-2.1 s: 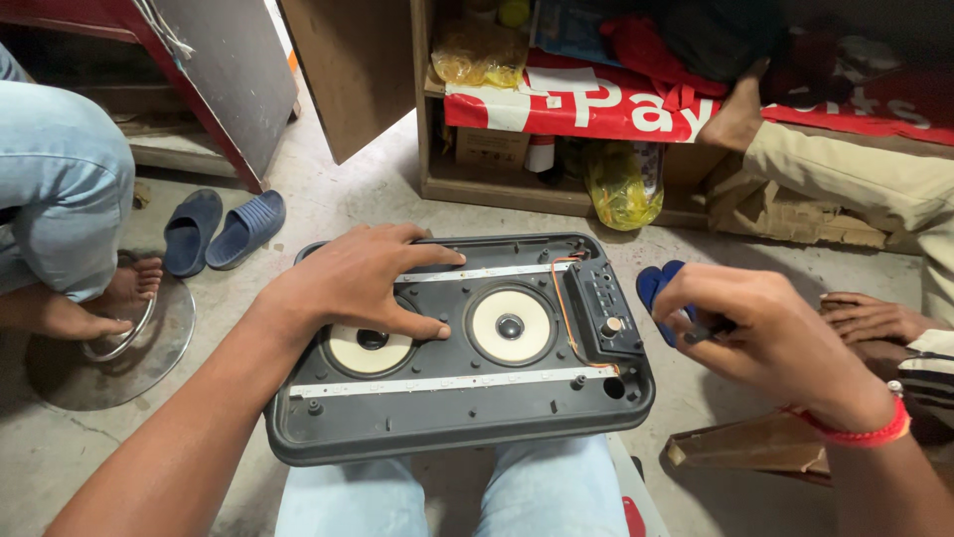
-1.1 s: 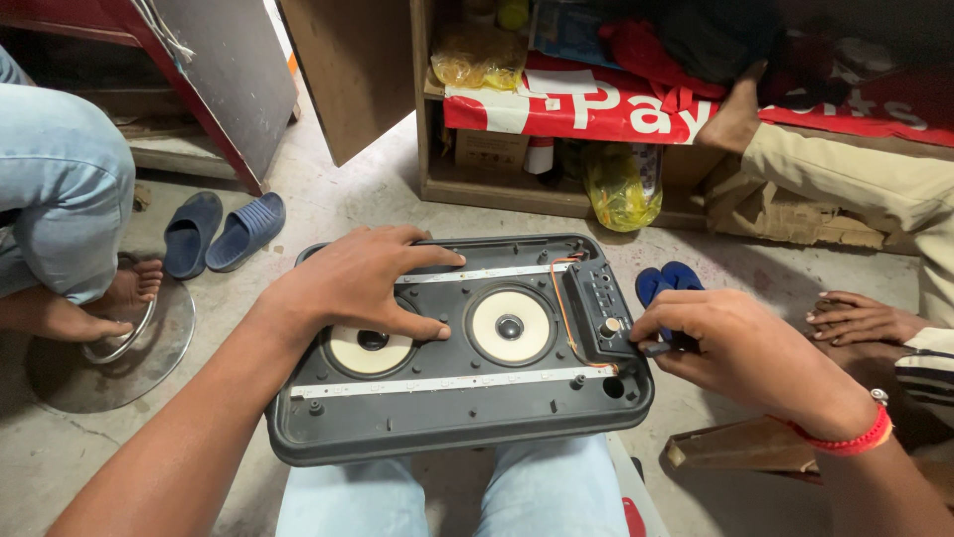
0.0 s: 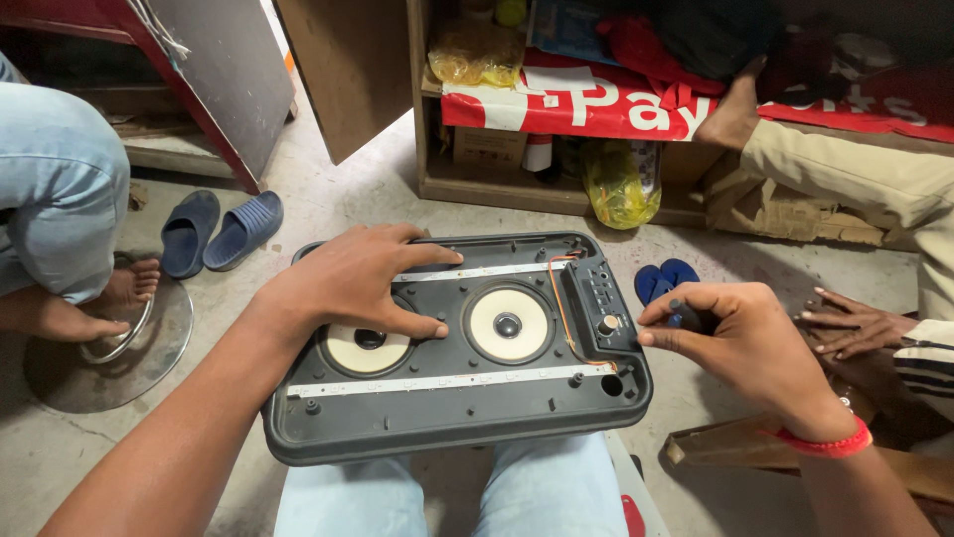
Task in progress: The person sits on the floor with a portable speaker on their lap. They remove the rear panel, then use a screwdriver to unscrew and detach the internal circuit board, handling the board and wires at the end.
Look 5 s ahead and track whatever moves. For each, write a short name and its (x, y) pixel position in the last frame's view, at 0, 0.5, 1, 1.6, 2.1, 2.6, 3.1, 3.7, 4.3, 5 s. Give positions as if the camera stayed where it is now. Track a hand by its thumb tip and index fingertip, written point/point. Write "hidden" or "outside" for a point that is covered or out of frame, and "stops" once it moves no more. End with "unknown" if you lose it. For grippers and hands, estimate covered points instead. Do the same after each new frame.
black portable speaker: (458, 345) (458, 345) (457, 345) (457, 345) (458, 344) (434, 341) (426, 339) (412, 338) (393, 335) (389, 341)
small black screwdriver: (681, 313) (662, 325) (657, 327) (655, 331) (687, 312) (690, 374) (658, 459) (647, 473) (668, 531) (644, 449)
left hand: (434, 339)/(452, 259) (434, 338)/(451, 259) (433, 338)/(450, 259) (433, 339)/(450, 259) (433, 337)/(452, 257) (420, 334)/(447, 248) (409, 333)/(439, 248) (401, 335)/(430, 246) (380, 326)/(412, 245) (369, 337)/(404, 244)
right hand: (641, 339)/(645, 325) (642, 344)/(637, 330) (645, 346)/(637, 328) (632, 342)/(639, 321) (671, 331)/(657, 311) (656, 366)/(648, 357) (624, 417)/(623, 431) (618, 442)/(620, 446) (647, 497)/(648, 502) (621, 420)/(621, 415)

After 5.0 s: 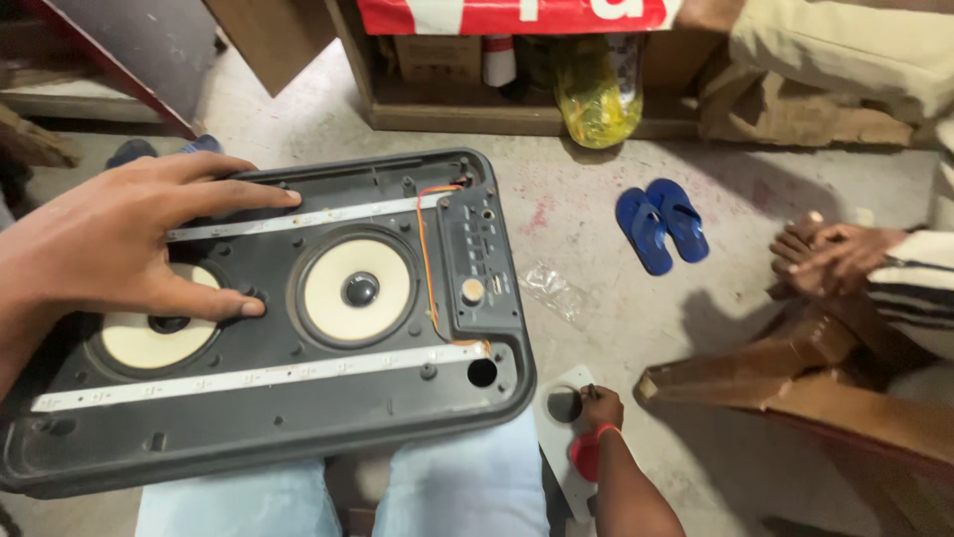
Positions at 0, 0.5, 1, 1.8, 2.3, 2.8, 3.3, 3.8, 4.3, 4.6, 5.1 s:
black portable speaker: (276, 313) (270, 319) (275, 316) (354, 308) stops
small black screwdriver: (592, 392) (571, 392) (592, 392) (550, 186) (550, 177) (550, 184) (544, 174) (508, 197) (494, 182) (495, 189) (503, 197)
left hand: (250, 311)/(283, 200) (236, 317)/(277, 203) (254, 315)/(291, 197) (322, 307)/(343, 212) (336, 305)/(355, 208) (333, 303)/(351, 208) stops
right hand: (569, 365)/(571, 360) (556, 383)/(546, 354) (567, 364)/(573, 367) (523, 215)/(534, 192) (535, 200)/(547, 182) (522, 204)/(538, 188) (536, 191)/(525, 181) (488, 218)/(497, 191) (494, 207)/(505, 190) (500, 213)/(484, 204) (496, 216)/(489, 196)

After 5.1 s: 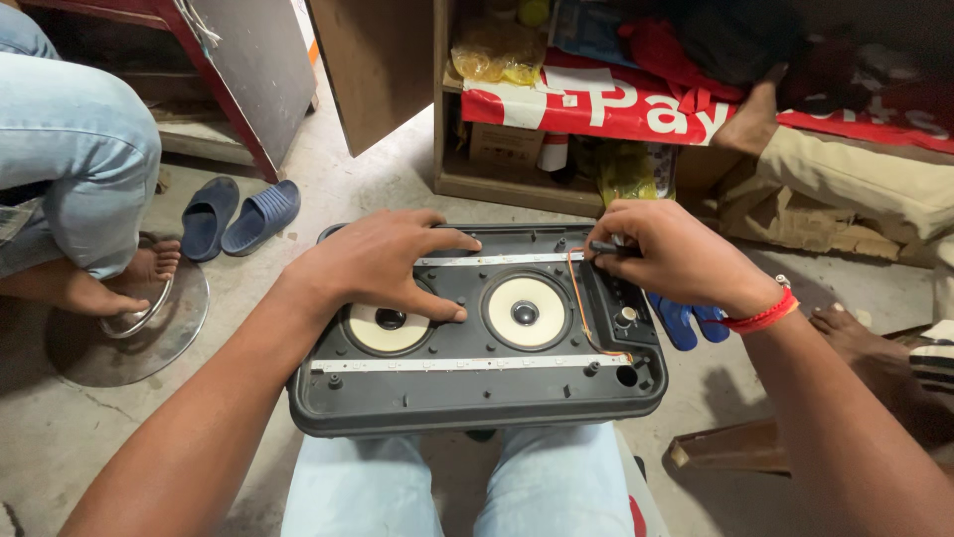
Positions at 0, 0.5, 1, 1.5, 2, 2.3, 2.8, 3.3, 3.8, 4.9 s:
black portable speaker: (475, 328) (471, 326) (468, 325) (471, 325) (470, 324) (469, 324) (470, 324) (469, 324) (459, 328) (410, 336)
small black screwdriver: (608, 248) (613, 234) (619, 234) (609, 233) (601, 233) (589, 237) (592, 238) (608, 229) (684, 264) (656, 438)
left hand: (453, 322)/(470, 244) (449, 318)/(468, 243) (445, 319)/(463, 243) (450, 318)/(466, 242) (448, 318)/(463, 242) (448, 317)/(464, 243) (448, 318)/(464, 243) (446, 318)/(464, 244) (436, 322)/(459, 243) (386, 328)/(426, 237)
right hand: (601, 263)/(595, 246) (601, 263)/(599, 246) (595, 260)/(610, 244) (594, 254)/(601, 241) (587, 254)/(604, 243) (577, 254)/(590, 236) (579, 256)/(595, 242) (595, 243)/(595, 229) (645, 258)/(644, 250) (632, 406)/(633, 406)

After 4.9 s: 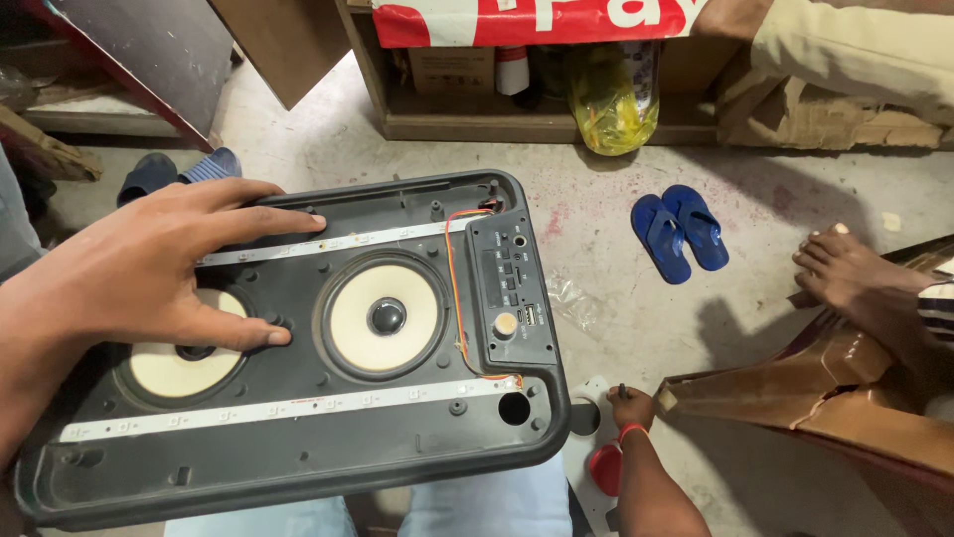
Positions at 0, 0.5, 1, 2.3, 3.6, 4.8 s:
black portable speaker: (303, 343) (301, 344) (316, 338) (384, 327) (382, 325) (367, 335)
small black screwdriver: (622, 392) (619, 396) (621, 352) (604, 296) (694, 242) hidden
control panel with circuit board: (510, 292) (510, 292) (510, 292) (524, 276) (561, 250) (598, 264)
left hand: (270, 338)/(307, 224) (273, 340)/(307, 224) (289, 338)/(324, 223) (354, 327)/(372, 229) (356, 327)/(371, 227) (337, 331)/(354, 232)
right hand: (596, 363)/(598, 362) (594, 373)/(599, 370) (594, 312)/(594, 326) (551, 301)/(556, 279) (641, 239)/(632, 232) (649, 289)/(619, 292)

